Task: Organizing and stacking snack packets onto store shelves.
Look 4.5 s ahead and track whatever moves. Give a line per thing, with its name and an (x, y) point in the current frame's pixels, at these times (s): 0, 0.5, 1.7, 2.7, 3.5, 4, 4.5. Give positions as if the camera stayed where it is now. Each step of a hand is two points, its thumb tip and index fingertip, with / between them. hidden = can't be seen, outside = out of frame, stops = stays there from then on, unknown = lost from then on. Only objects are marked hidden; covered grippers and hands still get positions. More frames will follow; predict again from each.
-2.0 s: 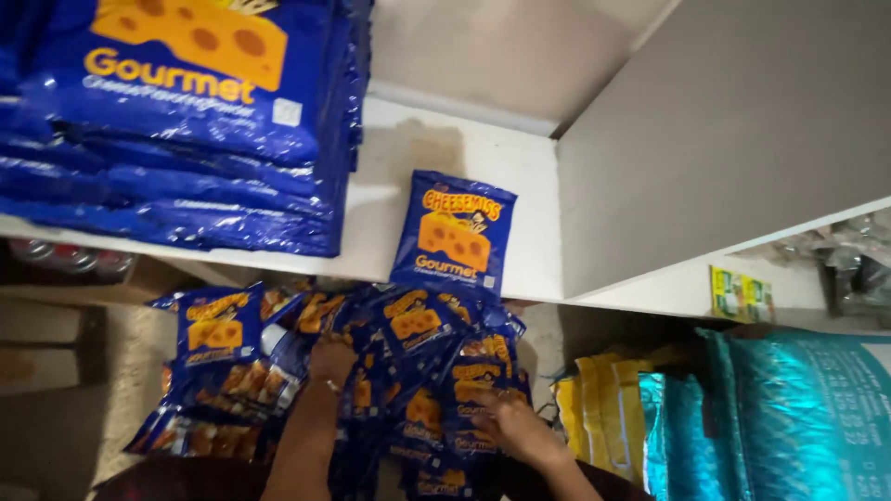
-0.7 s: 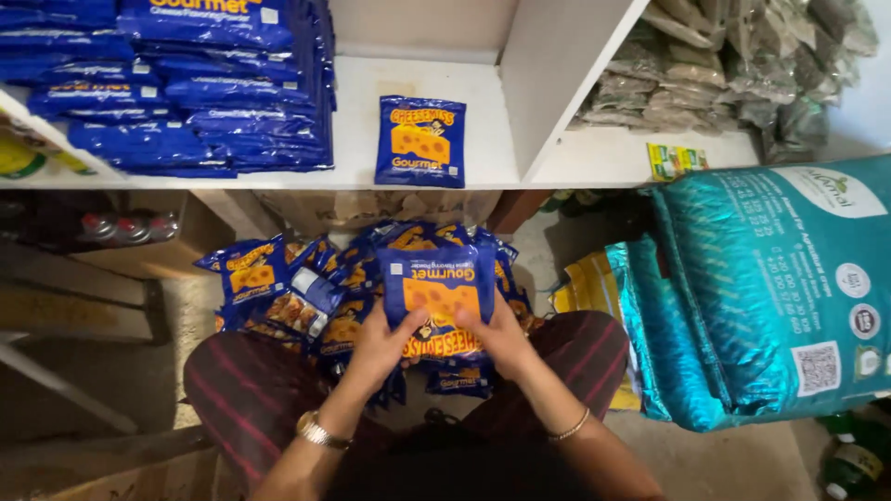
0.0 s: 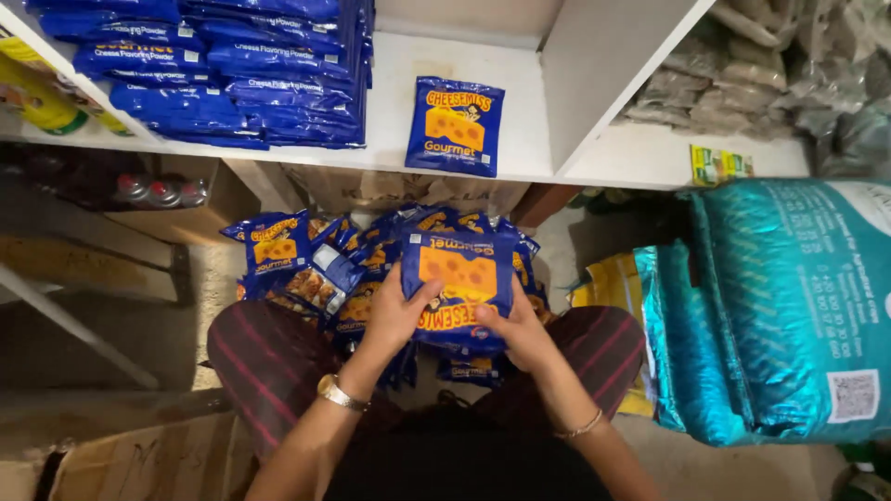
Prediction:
blue Cheesemiss cheese powder packet: (457, 285) (452, 318) (484, 326) (462, 290) (457, 296) (449, 306) (474, 283)
left hand: (437, 282)/(423, 267) (433, 300)/(436, 281) (429, 261)/(421, 262) (426, 229)/(408, 235) (431, 280)/(430, 267) (433, 305)/(408, 270) (458, 288)/(451, 250)
right hand: (475, 308)/(485, 268) (532, 280)/(524, 243) (541, 268)/(539, 259) (487, 303)/(479, 275) (507, 252)/(480, 253) unknown

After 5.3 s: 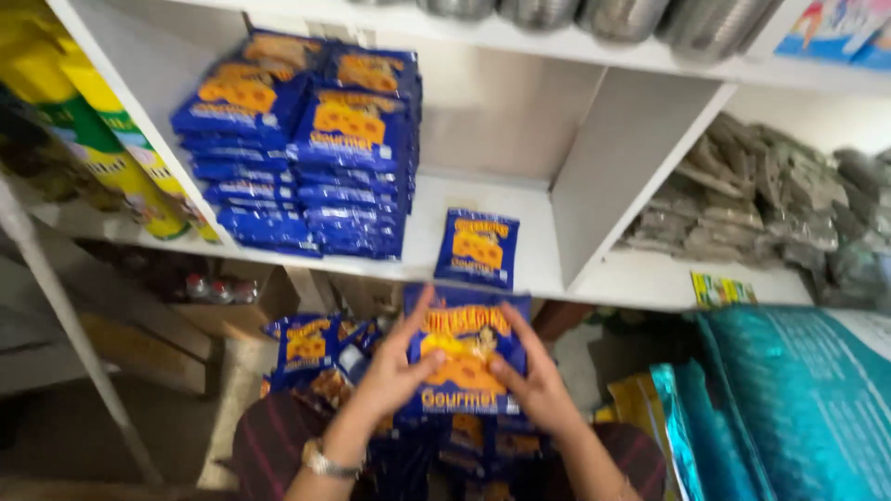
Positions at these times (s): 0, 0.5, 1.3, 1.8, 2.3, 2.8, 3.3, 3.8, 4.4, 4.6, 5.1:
blue Cheesemiss cheese powder packet: (464, 354) (449, 324) (334, 140) (308, 64) (303, 72) (291, 66) (224, 54) (261, 47) stops
blue Cheesemiss cheese powder packet: (477, 246) (477, 246) (477, 246) (477, 246) (477, 246) (477, 246) (477, 246) (475, 267) (468, 357) (477, 345) (481, 351)
left hand: (444, 352)/(432, 291) (434, 324)/(403, 269) (319, 174)/(306, 128) (267, 43)/(269, 32) (272, 61)/(271, 43) (300, 66)/(299, 51) (306, 68)/(295, 54) (445, 272)/(437, 261) (447, 348)/(453, 329) (453, 291)/(456, 291) (488, 272)/(470, 271)
right hand: (493, 364)/(506, 310) (482, 319)/(503, 264) (382, 183)/(386, 119) (347, 64)/(345, 58) (334, 73)/(345, 60) (324, 71)/(330, 67) (462, 159)/(457, 144) (505, 288)/(513, 283) (499, 363)/(496, 331) (506, 357)/(506, 313) (516, 352)/(516, 313)

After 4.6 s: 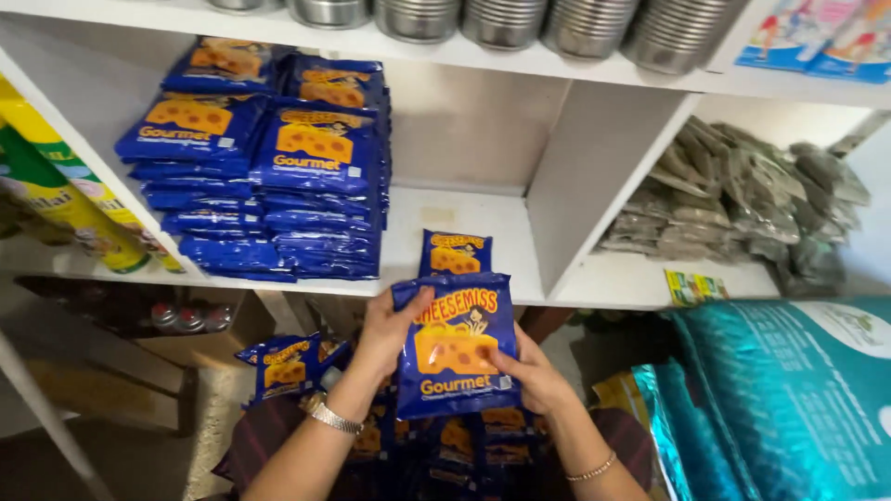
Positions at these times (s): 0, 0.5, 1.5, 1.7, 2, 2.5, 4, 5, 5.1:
blue Cheesemiss cheese powder packet: (457, 345) (464, 353) (467, 307) (459, 307) (459, 309) (428, 336) (332, 84) (324, 85) (324, 85)
left hand: (429, 294)/(432, 294) (460, 273)/(444, 273) (435, 305)/(425, 295) (435, 305)/(419, 300) (433, 305)/(414, 290) (362, 267)/(389, 283) (301, 88)/(302, 83) (406, 393)/(411, 378) (403, 411)/(409, 398)
right hand: (484, 355)/(483, 312) (493, 349)/(492, 311) (495, 316)/(502, 281) (475, 329)/(491, 286) (483, 324)/(492, 288) (473, 336)/(485, 278) (373, 102)/(370, 96) (479, 281)/(489, 284) (480, 284)/(489, 287)

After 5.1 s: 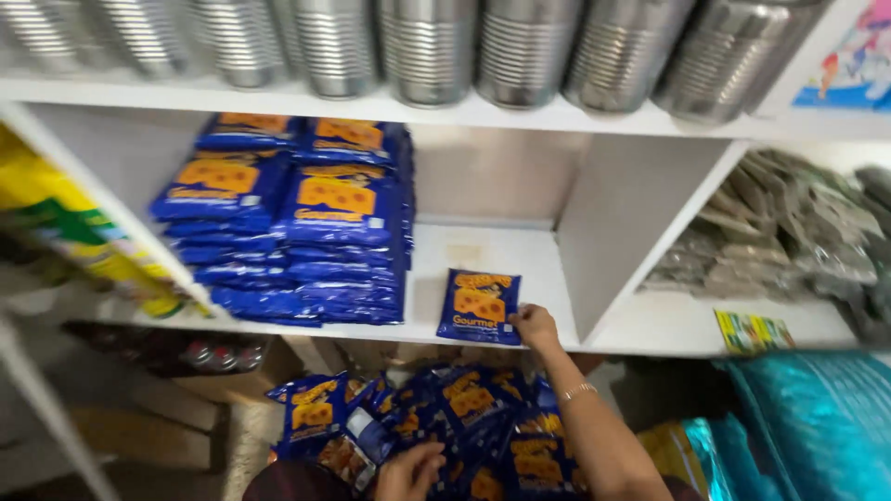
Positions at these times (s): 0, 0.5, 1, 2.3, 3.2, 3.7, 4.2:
blue Cheesemiss cheese powder packet: (480, 306) (473, 416) (461, 426) (385, 233) (354, 189) hidden hidden
left hand: (428, 454)/(434, 439) (419, 399)/(441, 387) (435, 374)/(424, 354) (347, 252)/(323, 210) (409, 270)/(376, 200) (418, 422)/(383, 376) outside
right hand: (507, 316)/(516, 319) (526, 388)/(532, 389) (498, 384)/(490, 368) (438, 231)/(444, 187) (395, 175)/(413, 162) (494, 323)/(474, 325) (507, 477)/(507, 481)

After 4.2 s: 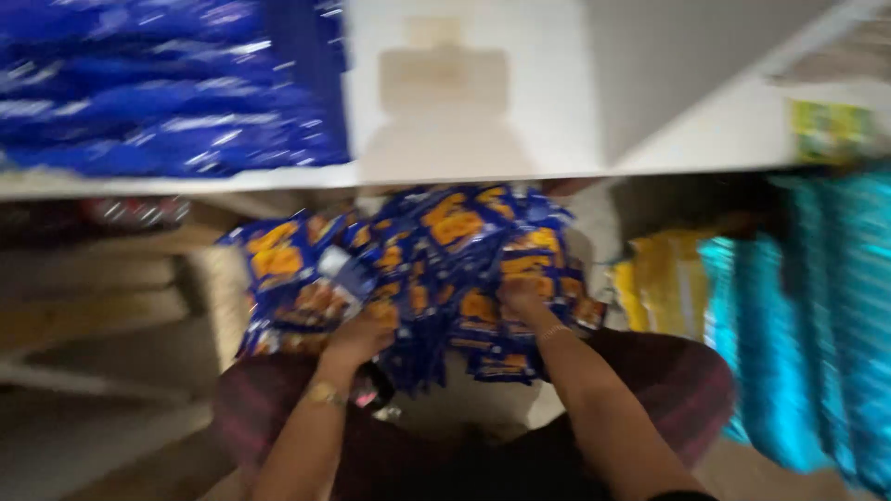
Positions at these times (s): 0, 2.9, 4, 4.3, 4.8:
blue Cheesemiss cheese powder packet: hidden (480, 280) (498, 305) (508, 285) (525, 261)
left hand: (388, 346)/(381, 332) (447, 286)/(445, 266) (446, 272)/(433, 258) (445, 283)/(432, 275) (465, 300)/(473, 301)
right hand: (497, 293)/(496, 296) (519, 277)/(518, 241) (534, 308)/(529, 272) (543, 293)/(541, 267) (561, 292)/(549, 266)

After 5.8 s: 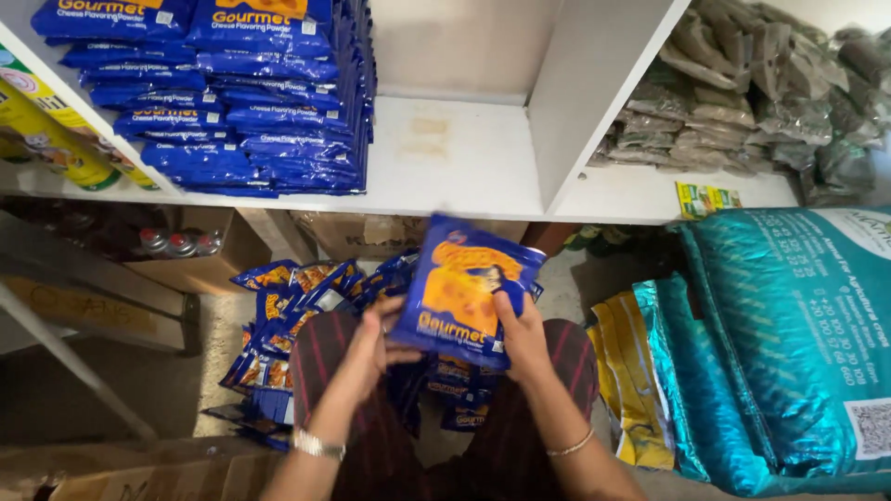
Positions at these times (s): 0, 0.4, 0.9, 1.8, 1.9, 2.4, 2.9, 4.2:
blue Cheesemiss cheese powder packet: (466, 292) (440, 294) (447, 315) (461, 348) (454, 347) (449, 316) (426, 308) (461, 330)
left hand: (389, 311)/(414, 308) (421, 295)/(417, 294) (419, 314)/(422, 296) (429, 314)/(438, 310) (424, 319)/(427, 314) (417, 298)/(404, 293) (378, 309)/(397, 297) (400, 302)/(401, 299)
right hand: (501, 291)/(496, 278) (480, 306)/(483, 292) (485, 314)/(488, 283) (511, 289)/(491, 289) (511, 291)/(489, 290) (481, 315)/(482, 294) (523, 303)/(498, 287) (519, 314)/(515, 307)

